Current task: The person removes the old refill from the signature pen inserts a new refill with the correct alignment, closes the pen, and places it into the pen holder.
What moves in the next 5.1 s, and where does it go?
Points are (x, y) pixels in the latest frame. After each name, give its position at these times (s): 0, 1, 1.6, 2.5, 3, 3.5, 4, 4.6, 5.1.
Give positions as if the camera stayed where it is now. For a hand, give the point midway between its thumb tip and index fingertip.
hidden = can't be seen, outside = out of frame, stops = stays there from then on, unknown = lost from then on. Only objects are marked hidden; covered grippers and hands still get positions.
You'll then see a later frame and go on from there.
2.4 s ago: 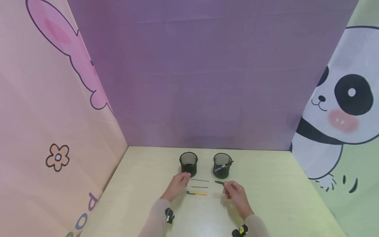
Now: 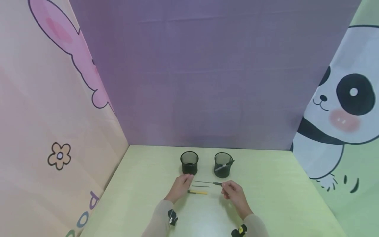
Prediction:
thin pen refill: (204, 182) (208, 184) (211, 185) (214, 185) stops
yellow pen barrel: (198, 192) (198, 192) (198, 192) (198, 192) (198, 192) (196, 192) (196, 191) (194, 184) (193, 183)
left hand: (193, 180) (198, 182) (201, 183) (198, 182) (198, 191) (196, 193) (195, 190) (192, 184) (192, 183)

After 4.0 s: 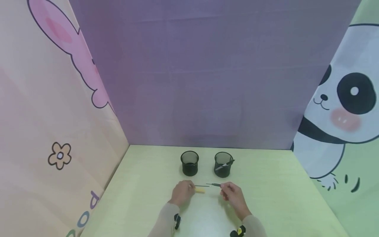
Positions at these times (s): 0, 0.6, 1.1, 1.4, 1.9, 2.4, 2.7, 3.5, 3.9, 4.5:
yellow pen barrel: (196, 190) (195, 184) (194, 183) (194, 182) (196, 183) (198, 185) (200, 186) stops

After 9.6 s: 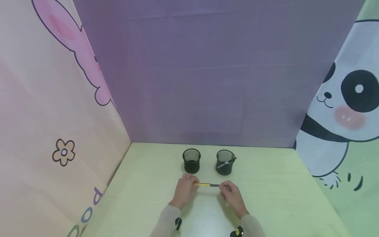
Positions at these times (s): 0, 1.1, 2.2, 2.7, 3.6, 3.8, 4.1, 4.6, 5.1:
pen front section with black grip: (217, 186) (217, 186) (218, 186) (219, 187) (221, 184) (224, 182) (228, 177) (241, 167) (240, 163)
yellow pen barrel: (201, 184) (202, 184) (203, 185) (203, 185) (205, 183) (208, 179) (213, 171) (228, 160) (228, 159)
left hand: (200, 184) (201, 185) (202, 184) (203, 185) (199, 180) (193, 183) (190, 190) stops
right hand: (221, 185) (221, 186) (223, 187) (224, 188) (226, 185) (229, 182) (233, 178) (245, 169) (244, 163)

